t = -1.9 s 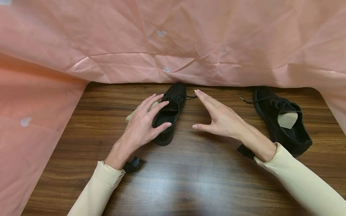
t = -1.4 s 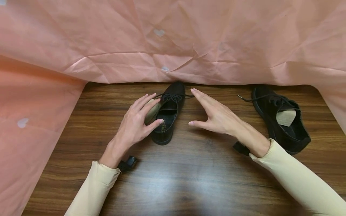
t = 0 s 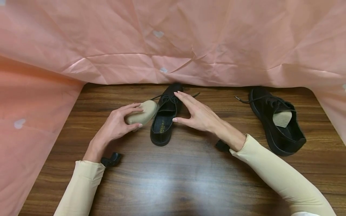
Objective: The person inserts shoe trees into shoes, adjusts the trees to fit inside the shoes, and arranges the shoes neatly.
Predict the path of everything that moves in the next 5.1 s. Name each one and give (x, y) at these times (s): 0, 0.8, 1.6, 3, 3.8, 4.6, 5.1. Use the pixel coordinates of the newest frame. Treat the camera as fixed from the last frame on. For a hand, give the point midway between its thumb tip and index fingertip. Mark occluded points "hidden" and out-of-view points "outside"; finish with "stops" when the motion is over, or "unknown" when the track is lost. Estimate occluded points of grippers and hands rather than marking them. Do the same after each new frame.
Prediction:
beige shoe tree: (142, 113) (142, 115) (142, 115) (140, 113) (141, 114) (139, 118) (138, 120)
left hand: (146, 118) (142, 121) (142, 119) (144, 117) (142, 117) (141, 121) (139, 123)

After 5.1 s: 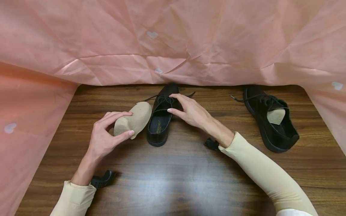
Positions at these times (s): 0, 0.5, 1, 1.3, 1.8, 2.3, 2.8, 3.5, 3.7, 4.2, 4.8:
beige shoe tree: (134, 120) (136, 124) (140, 127) (142, 129) (146, 130) (150, 129) (153, 129) (155, 128) (157, 127) (157, 125) (158, 123)
left hand: (135, 123) (138, 126) (141, 130) (144, 132) (149, 131) (153, 132) (158, 132) (161, 129) (164, 128) (163, 124) (163, 123)

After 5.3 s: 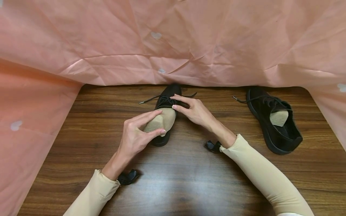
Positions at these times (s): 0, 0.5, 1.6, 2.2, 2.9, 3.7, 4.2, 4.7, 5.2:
beige shoe tree: (161, 122) (162, 122) (164, 118) (165, 117) (165, 116) (165, 114) stops
left hand: (167, 121) (165, 120) (165, 113) (167, 113) (167, 112) (169, 109) (170, 106) (170, 104) (169, 103)

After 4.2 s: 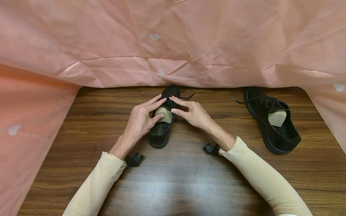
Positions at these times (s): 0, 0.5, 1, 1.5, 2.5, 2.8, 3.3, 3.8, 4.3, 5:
black lace-up shoe: (164, 116) (164, 116) (164, 116) (164, 116) (164, 116) (164, 116) (166, 116) (169, 115) (174, 115) (184, 116)
beige shoe tree: (164, 115) (164, 115) (163, 114) (164, 114) (163, 114) (163, 114) (166, 114) (168, 114) (174, 113) (184, 116)
left hand: (168, 107) (168, 105) (167, 104) (167, 104) (164, 111) (165, 112) (165, 113) (167, 113) (173, 113) (184, 115)
right hand: (174, 103) (174, 104) (174, 105) (173, 106) (173, 112) (172, 112) (172, 112) (175, 111) (182, 111) (192, 113)

